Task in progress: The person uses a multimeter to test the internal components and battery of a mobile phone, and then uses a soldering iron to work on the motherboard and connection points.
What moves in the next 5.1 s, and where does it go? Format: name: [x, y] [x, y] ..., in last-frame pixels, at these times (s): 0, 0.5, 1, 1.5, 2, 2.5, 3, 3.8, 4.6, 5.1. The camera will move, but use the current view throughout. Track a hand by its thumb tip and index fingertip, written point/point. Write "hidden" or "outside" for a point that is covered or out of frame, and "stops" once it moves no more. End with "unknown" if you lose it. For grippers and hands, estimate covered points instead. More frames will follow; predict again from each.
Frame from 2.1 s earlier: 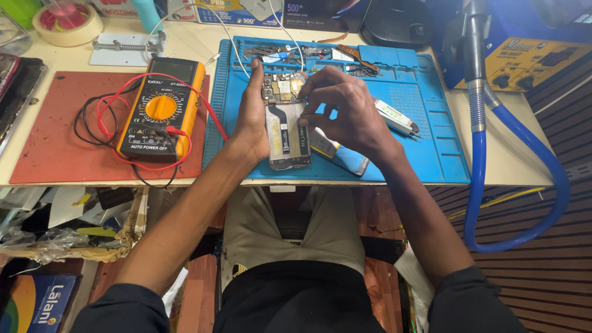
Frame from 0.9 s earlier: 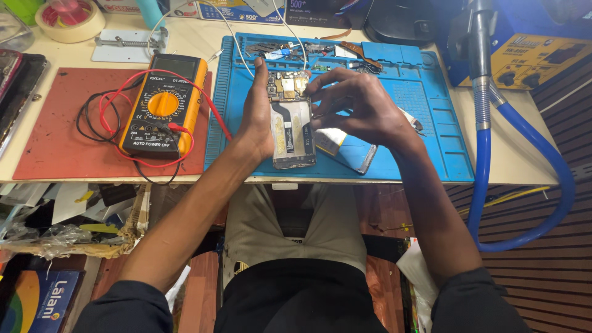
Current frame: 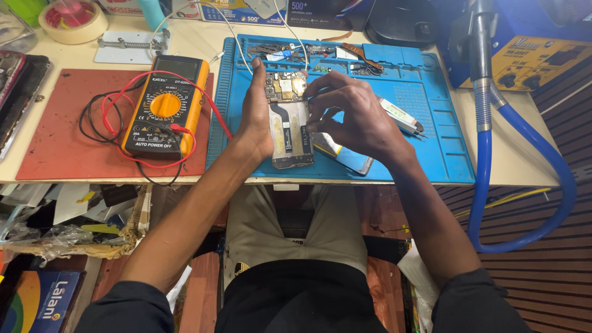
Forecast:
opened smartphone with exposed motherboard: [290, 119] [290, 118] [289, 118] [288, 116] [284, 110] stops
left hand: [253, 61]/[300, 72] [253, 61]/[296, 72] [250, 61]/[292, 72] [248, 58]/[297, 76] [235, 57]/[295, 69] [234, 54]/[287, 66] [234, 53]/[293, 73] [233, 53]/[289, 70] stops
right hand: [319, 124]/[310, 116] [312, 128]/[311, 120] [316, 134]/[315, 126] [319, 130]/[318, 122] [316, 118]/[303, 106] [319, 128]/[304, 122] [324, 131]/[311, 126] [325, 137]/[309, 127] [319, 144]/[316, 138] [325, 147]/[313, 144]

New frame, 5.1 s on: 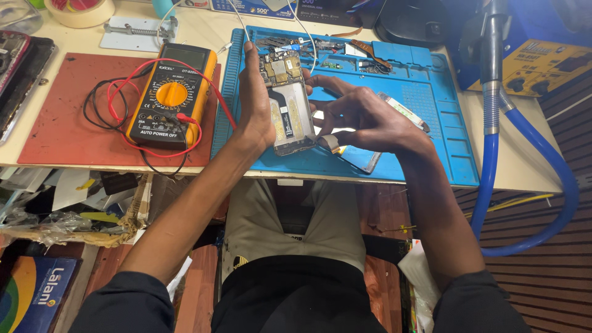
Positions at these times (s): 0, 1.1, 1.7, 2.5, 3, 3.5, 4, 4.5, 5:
opened smartphone with exposed motherboard: [289, 102] [289, 104] [286, 103] [280, 96] [283, 97] [282, 94] [292, 105] [303, 108] [301, 108]
left hand: [241, 44]/[296, 65] [245, 46]/[299, 66] [240, 46]/[296, 66] [225, 42]/[284, 58] [232, 38]/[289, 59] [230, 37]/[289, 54] [250, 45]/[302, 58] [273, 48]/[318, 60] [271, 50]/[315, 61]
right hand: [332, 143]/[320, 139] [338, 147]/[327, 142] [322, 130]/[314, 118] [316, 126]/[307, 116] [315, 126]/[309, 114] [317, 120]/[307, 109] [324, 96]/[318, 80] [297, 102]/[293, 89] [309, 102]/[303, 92]

